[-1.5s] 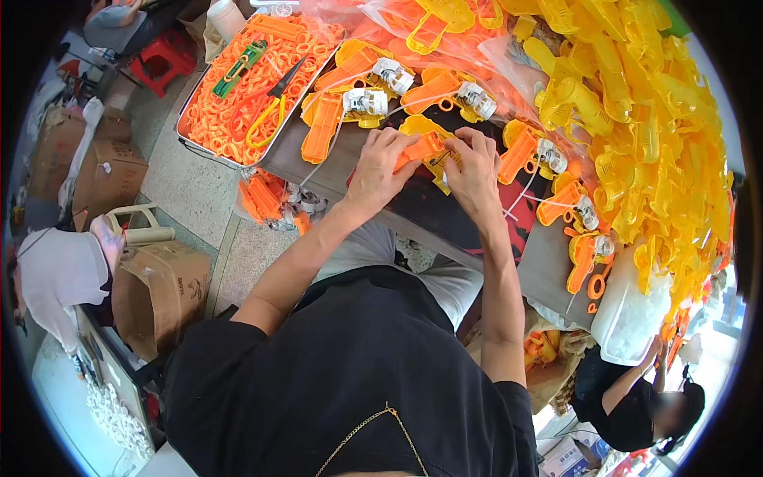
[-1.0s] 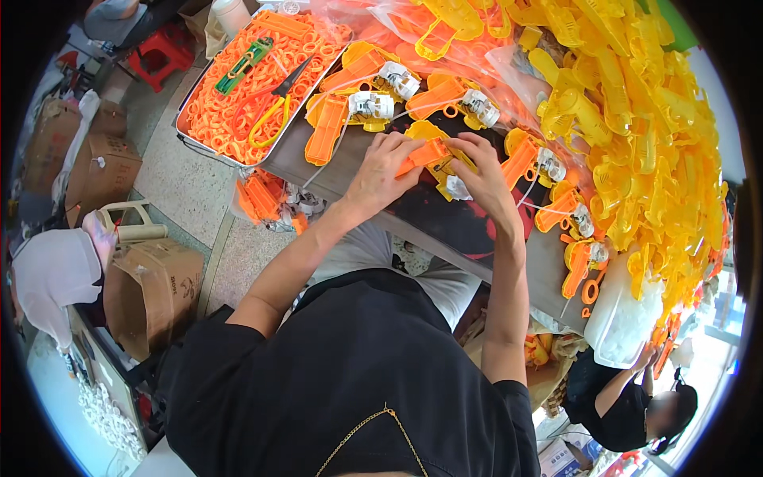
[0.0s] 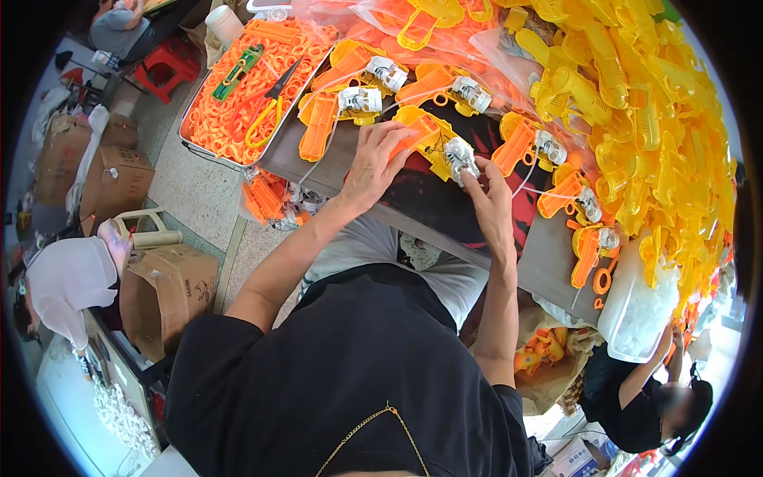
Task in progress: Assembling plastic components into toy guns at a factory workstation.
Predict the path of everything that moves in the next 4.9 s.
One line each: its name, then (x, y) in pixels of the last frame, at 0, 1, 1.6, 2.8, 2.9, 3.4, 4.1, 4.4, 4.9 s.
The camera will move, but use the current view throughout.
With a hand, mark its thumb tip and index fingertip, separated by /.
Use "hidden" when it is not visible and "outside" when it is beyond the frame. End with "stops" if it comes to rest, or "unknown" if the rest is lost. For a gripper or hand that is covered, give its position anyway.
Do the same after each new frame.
yellow toy gun shell half: (434, 138) (445, 162) (445, 162) (447, 146) (449, 147) (448, 147) (444, 147) (443, 147) (429, 139)
orange plastic grip insert: (415, 135) hidden (413, 133) (398, 156) (398, 156) (395, 156) (385, 154) (391, 151) (404, 144)
white motor unit with tube: (460, 157) (465, 156) (436, 129) (451, 124) (455, 127) (457, 130) (458, 132) (457, 134) (443, 150)
left hand: (406, 154)/(412, 132) (452, 150)/(478, 130) (432, 145)/(444, 114) (434, 133)/(456, 111) (436, 134)/(458, 115) (438, 135)/(462, 120) (445, 135)/(454, 120) (443, 136)/(453, 123) (418, 139)/(420, 129)
right hand: (461, 176)/(467, 161) (469, 146)/(472, 143) (459, 185)/(468, 175) (443, 163)/(480, 116) (444, 161)/(481, 116) (443, 160)/(482, 117) (442, 154)/(484, 116) (438, 155)/(480, 116) (441, 175)/(458, 141)

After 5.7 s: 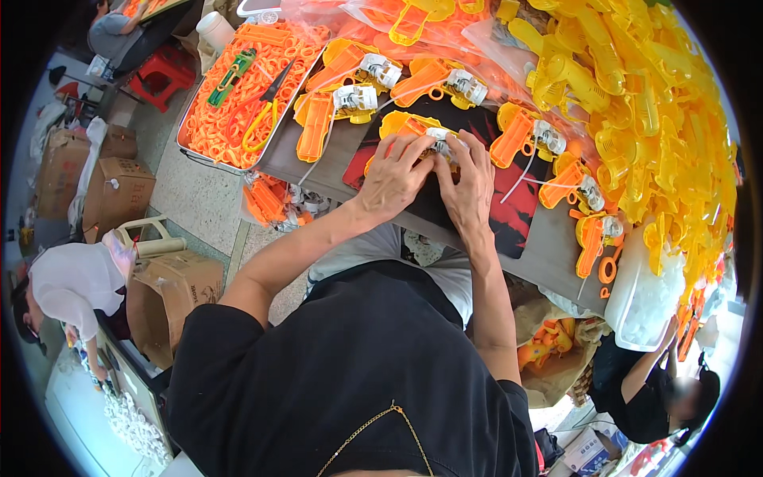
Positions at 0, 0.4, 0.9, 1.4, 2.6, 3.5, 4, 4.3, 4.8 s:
yellow toy gun shell half: (417, 126) (419, 127) (421, 132) (424, 131) (429, 143) (431, 155) (429, 140) stops
orange plastic grip insert: (410, 129) (407, 135) (402, 142) (408, 153) (417, 139) (379, 177) (380, 156) (386, 158) (386, 160)
white motor unit with tube: (439, 141) (442, 135) (442, 143) (445, 143) (451, 131) (448, 140) (435, 117) (441, 120) (443, 121)
left hand: (427, 169)/(432, 158) (430, 152)/(437, 143) (415, 154)/(415, 142) (422, 158)/(418, 149) (421, 155)/(432, 142) (424, 143)/(457, 121) (420, 133)/(440, 101) (425, 136)/(447, 105) (423, 136)/(446, 106)
right hand: (445, 159)/(450, 136) (445, 155)/(449, 137) (442, 159)/(453, 135) (443, 161)/(451, 137) (457, 149)/(463, 128) (436, 167)/(480, 120) (432, 159)/(461, 114) (436, 155)/(465, 113) (439, 154)/(467, 113)

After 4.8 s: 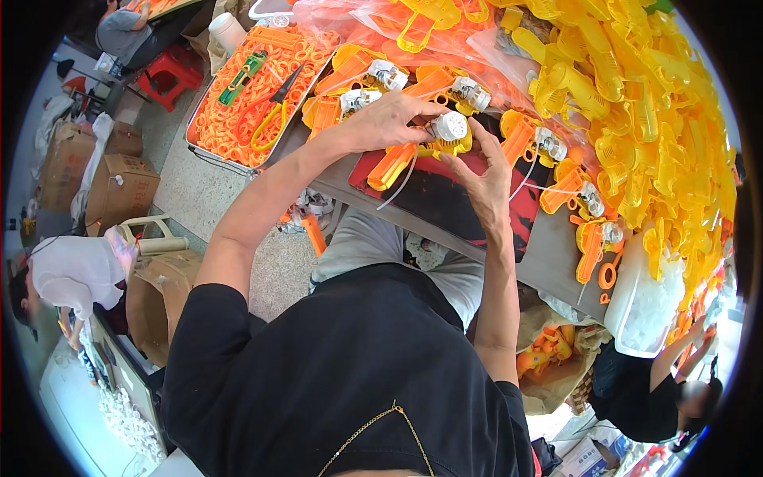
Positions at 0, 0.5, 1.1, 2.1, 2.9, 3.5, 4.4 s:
yellow toy gun shell half: (436, 145) (433, 148) (425, 141) (433, 143) (428, 146) (420, 146) (431, 165)
orange plastic grip insert: (392, 163) (386, 165) (366, 159) (390, 162) (381, 161) (375, 163) hidden
white motor unit with tube: (448, 126) (452, 131) (446, 122) (442, 123) (441, 129) (446, 130) (443, 156)
left hand: (428, 140)/(451, 112) (435, 143)/(459, 115) (429, 137)/(449, 109) (425, 137)/(446, 104) (423, 139)/(447, 113) (426, 141)/(453, 114) (429, 161)/(454, 133)
right hand: (444, 158)/(471, 119) (442, 156)/(475, 119) (430, 148)/(471, 113) (441, 158)/(470, 123) (430, 155)/(452, 120) (427, 149)/(452, 122) (449, 178)/(456, 152)

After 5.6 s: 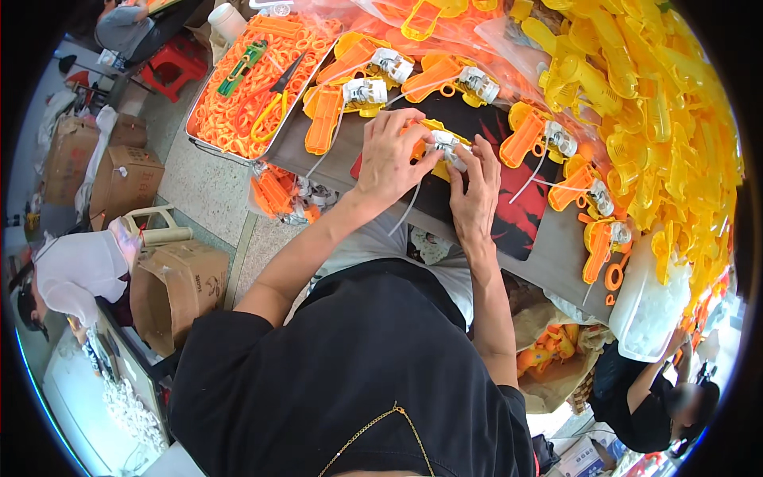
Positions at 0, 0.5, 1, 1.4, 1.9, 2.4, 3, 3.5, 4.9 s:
yellow toy gun shell half: (432, 141) (420, 127) (422, 129) (431, 147) (440, 159) (441, 144) stops
orange plastic grip insert: (418, 147) (416, 144) (417, 145) (410, 149) (402, 154) (392, 160) (396, 156) (393, 161) (400, 158)
white motor unit with tube: (448, 147) (443, 144) (445, 143) (452, 151) (452, 152) (455, 127) (452, 119) (458, 128) (456, 114)
left hand: (432, 155)/(426, 144) (433, 165)/(433, 157) (426, 161)/(442, 148) (426, 160)/(441, 147) (430, 160)/(451, 139) (440, 139)/(459, 111) (436, 131)/(452, 103) (439, 139)/(460, 112) (443, 132)/(457, 102)
right hand: (453, 168)/(459, 147) (450, 170)/(452, 147) (443, 165)/(453, 148) (467, 172)/(482, 141) (456, 183)/(479, 138) (435, 156)/(483, 111) (439, 155)/(479, 116) (446, 156)/(482, 118) (451, 166)/(480, 129)

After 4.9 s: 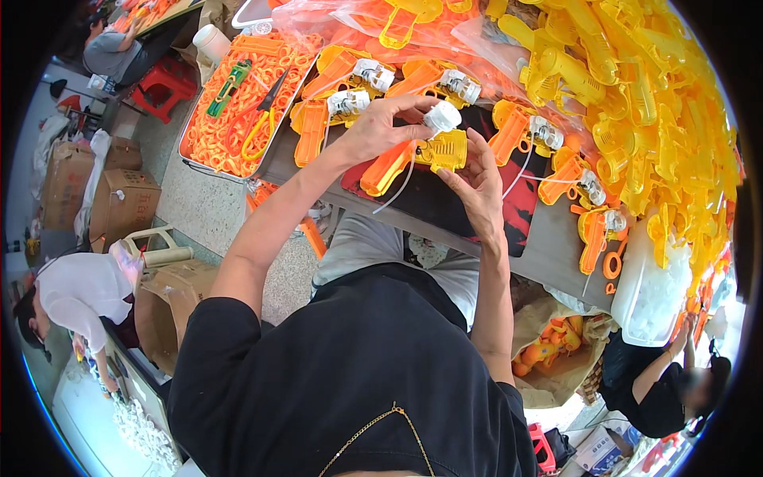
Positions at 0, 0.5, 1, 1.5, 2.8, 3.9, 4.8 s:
yellow toy gun shell half: (432, 149) (429, 149) (431, 147) (428, 138) (419, 114) hidden hidden
orange plastic grip insert: (389, 166) (388, 165) (402, 157) (400, 154) (469, 168) stops
white motor unit with tube: (441, 118) (427, 109) (453, 140) (463, 156) hidden (444, 119) (444, 119)
left hand: (429, 138)/(441, 106) (423, 130)/(429, 95) (417, 149)/(426, 117) (395, 142)/(399, 111) (391, 102)/(396, 84) (412, 189)/(420, 177) (448, 172)/(449, 140)
right hand: (439, 170)/(466, 131) (438, 177)/(462, 135) (451, 143)/(456, 128) (472, 171)/(465, 154) (489, 130)/(486, 116) (567, 277)/(569, 277) (557, 311)/(569, 315)

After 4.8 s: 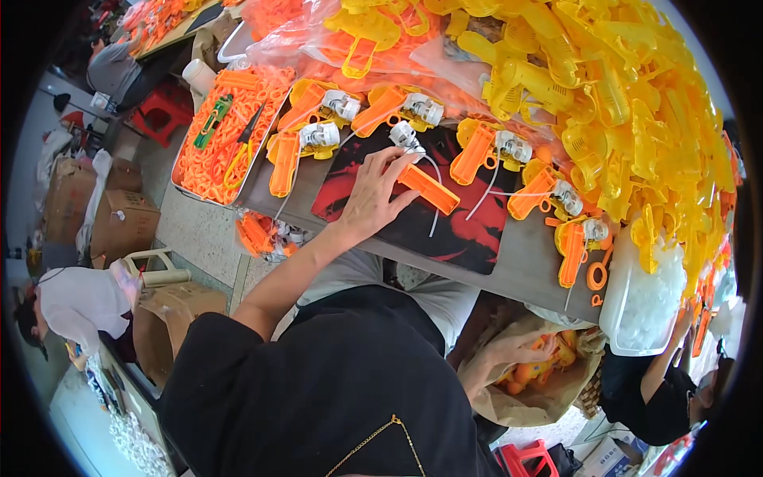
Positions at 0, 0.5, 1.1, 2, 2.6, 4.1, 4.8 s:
orange plastic grip insert: (428, 188) (408, 195) (417, 207) (494, 280) (506, 248) (478, 258) (476, 256)
white motor unit with tube: (405, 138) (405, 138) (406, 143) (532, 252) (507, 221) (457, 237) (444, 230)
yellow toy gun shell half: hidden hidden hidden hidden (339, 64) (390, 197) (404, 183)
left hand: (414, 194)/(412, 163) (404, 203)/(402, 180) (390, 170)/(391, 158) outside (326, 30)/(319, 26) outside (401, 176)/(395, 163)
right hand: (541, 327)/(554, 330) (430, 159)/(442, 159) (423, 148)/(430, 148) (571, 228)/(559, 219) (512, 174)/(501, 173) (446, 199)/(445, 198) (430, 193)/(430, 198)

